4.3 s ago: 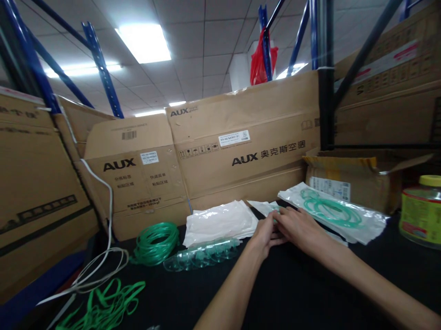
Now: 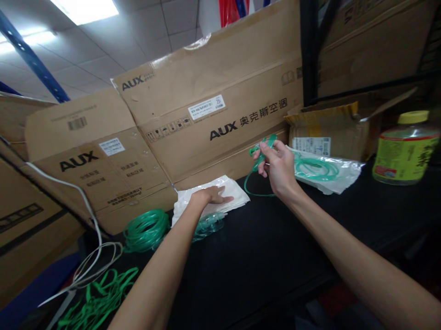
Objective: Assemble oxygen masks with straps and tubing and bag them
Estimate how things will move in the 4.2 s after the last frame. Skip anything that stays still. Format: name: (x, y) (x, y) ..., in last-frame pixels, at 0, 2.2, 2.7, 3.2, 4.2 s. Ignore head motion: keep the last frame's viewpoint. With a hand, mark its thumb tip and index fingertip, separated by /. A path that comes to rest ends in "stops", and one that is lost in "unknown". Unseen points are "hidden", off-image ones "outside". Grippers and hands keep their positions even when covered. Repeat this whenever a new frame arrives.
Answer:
coiled green oxygen tubing: (262, 173) (230, 294) (239, 292) stops
clear green oxygen mask: (264, 150) (203, 266) (203, 272) (203, 271) (202, 288)
green elastic strap: hidden hidden (212, 286) (210, 287) (214, 298)
left hand: (225, 198)/(223, 192) (187, 285)/(190, 265) (199, 273)/(216, 267) (192, 250)/(203, 261) (213, 264)/(217, 284)

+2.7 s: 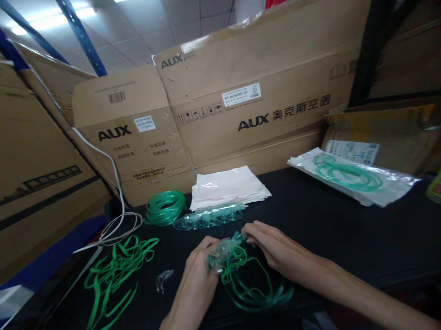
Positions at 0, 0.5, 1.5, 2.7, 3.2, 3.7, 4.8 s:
coiled green oxygen tubing: (258, 280) (259, 277) (261, 279) (261, 271) (263, 268) (265, 269) (267, 269)
clear green oxygen mask: (223, 254) (231, 252) (229, 266) (203, 264) (200, 261) (197, 258) (197, 258)
green elastic strap: (239, 267) (242, 266) (244, 278) (225, 269) (202, 305) stops
left hand: (220, 254)/(236, 252) (218, 231)/(225, 244) (238, 248)/(236, 268) (217, 234)/(216, 239) (232, 240)/(234, 239) (246, 248)/(251, 237) (256, 233)/(257, 236)
right hand: (257, 242)/(247, 247) (252, 240)/(248, 249) (245, 249)/(245, 255) (260, 237)/(249, 243) (261, 237)/(249, 244) (257, 241)/(248, 236) (258, 233)/(248, 225)

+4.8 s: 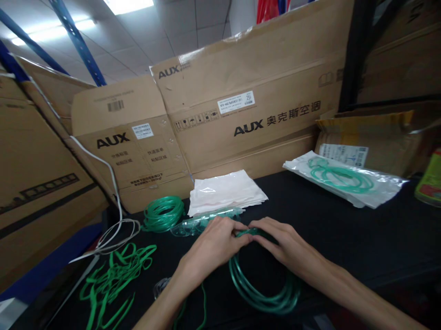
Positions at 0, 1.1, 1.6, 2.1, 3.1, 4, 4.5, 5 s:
coiled green oxygen tubing: (263, 273) (161, 211) stops
clear green oxygen mask: (194, 265) (194, 265) (194, 265) (226, 247) (232, 240) stops
green elastic strap: (201, 307) (201, 307) (201, 307) (221, 275) (233, 263) (227, 252) (231, 254) (235, 251)
left hand: (252, 238)/(254, 240) (152, 204)/(148, 202) (167, 226)/(169, 220) (214, 237)/(223, 236) (239, 243)/(247, 233) (235, 240)/(237, 247) (232, 237)/(236, 248) (235, 242)/(235, 258)
right hand: (255, 237)/(246, 230) (263, 224)/(252, 217) (255, 233)/(247, 238) (241, 249)/(231, 227) (246, 245)/(232, 222) (240, 248)/(227, 228) (245, 243)/(228, 228) (244, 241)/(232, 232)

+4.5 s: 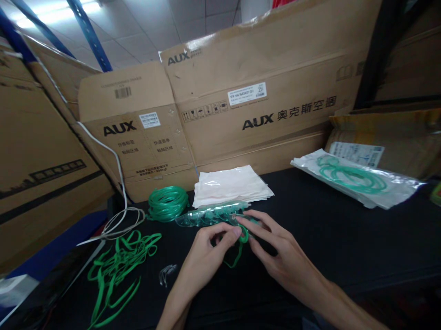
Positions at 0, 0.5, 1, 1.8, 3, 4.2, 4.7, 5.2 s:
clear green oxygen mask: (245, 228) (243, 230) (246, 227) (256, 224) (250, 224) (252, 226) (260, 225) (252, 227)
green elastic strap: (239, 245) (244, 242) (243, 244) (247, 258) (235, 246) (236, 256) (201, 234) (124, 248)
left hand: (239, 229)/(243, 240) (243, 234)/(241, 250) (241, 234)/(238, 251) (245, 257)/(235, 273) (240, 238)/(244, 249) (244, 244)/(242, 261) (206, 214)/(209, 229) (130, 225)/(131, 228)
right hand: (252, 236)/(235, 220) (251, 233)/(240, 224) (250, 233)/(239, 223) (256, 220)/(248, 211) (251, 233)/(242, 210) (253, 232)/(243, 213) (254, 229)/(248, 211) (252, 235)/(247, 214)

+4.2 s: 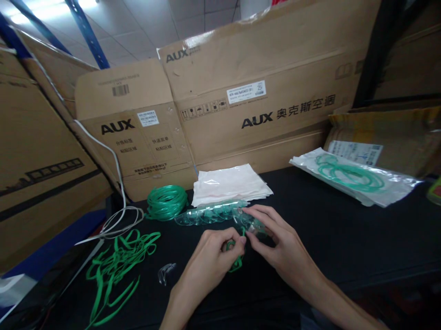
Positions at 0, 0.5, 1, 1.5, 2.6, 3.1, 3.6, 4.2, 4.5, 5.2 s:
clear green oxygen mask: (251, 224) (259, 223) (253, 224) (246, 228) (238, 236) (240, 233) (245, 234) (248, 240) (248, 238) (250, 237)
green elastic strap: (235, 254) (201, 232) (123, 247) (136, 244) (136, 244) (136, 244) hidden hidden hidden hidden
small metal nose clip: hidden hidden hidden hidden (226, 232) (229, 226) (233, 231) (240, 231) (241, 230) (243, 224)
left hand: (243, 242)/(241, 259) (205, 212)/(207, 228) (128, 224)/(130, 227) (115, 246)/(115, 249) (119, 273)/(119, 267) (227, 223)/(230, 236) (231, 230)/(236, 233) (237, 235)/(242, 233) (238, 231)/(235, 231) (244, 232)/(247, 238)
right hand: (252, 230)/(242, 212) (253, 227)/(247, 209) (251, 233)/(246, 212) (247, 233)/(238, 217) (243, 245)/(233, 226) (245, 244)/(236, 225) (240, 235)/(235, 222) (243, 237)/(237, 232) (245, 234)/(239, 230) (247, 228)/(241, 223)

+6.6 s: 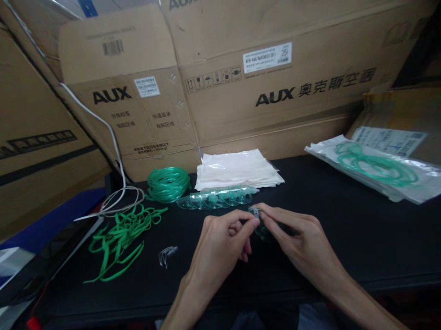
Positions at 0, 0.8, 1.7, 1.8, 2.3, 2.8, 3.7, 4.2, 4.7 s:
clear green oxygen mask: (261, 225) (264, 230) (252, 229) (253, 229) (251, 229) (254, 230) (246, 234) (244, 239) (244, 239)
small metal nose clip: (255, 214) (253, 213) (235, 225) (236, 224) (234, 226) (236, 228) (196, 226) (174, 250) hidden
left hand: (259, 221)/(260, 226) (252, 220)/(251, 211) (236, 235)/(241, 212) (236, 235)/(241, 212) (235, 235)/(243, 215) (236, 236)/(245, 218) (197, 236)/(202, 216) (167, 272)/(177, 241) (173, 266)/(183, 247)
right hand: (264, 217)/(251, 210) (259, 215)/(248, 210) (247, 240)/(241, 216) (247, 239)/(241, 215) (247, 237)/(242, 217) (249, 232)/(243, 219) (246, 236)/(240, 220) (245, 241)/(238, 223) (245, 243)/(239, 222)

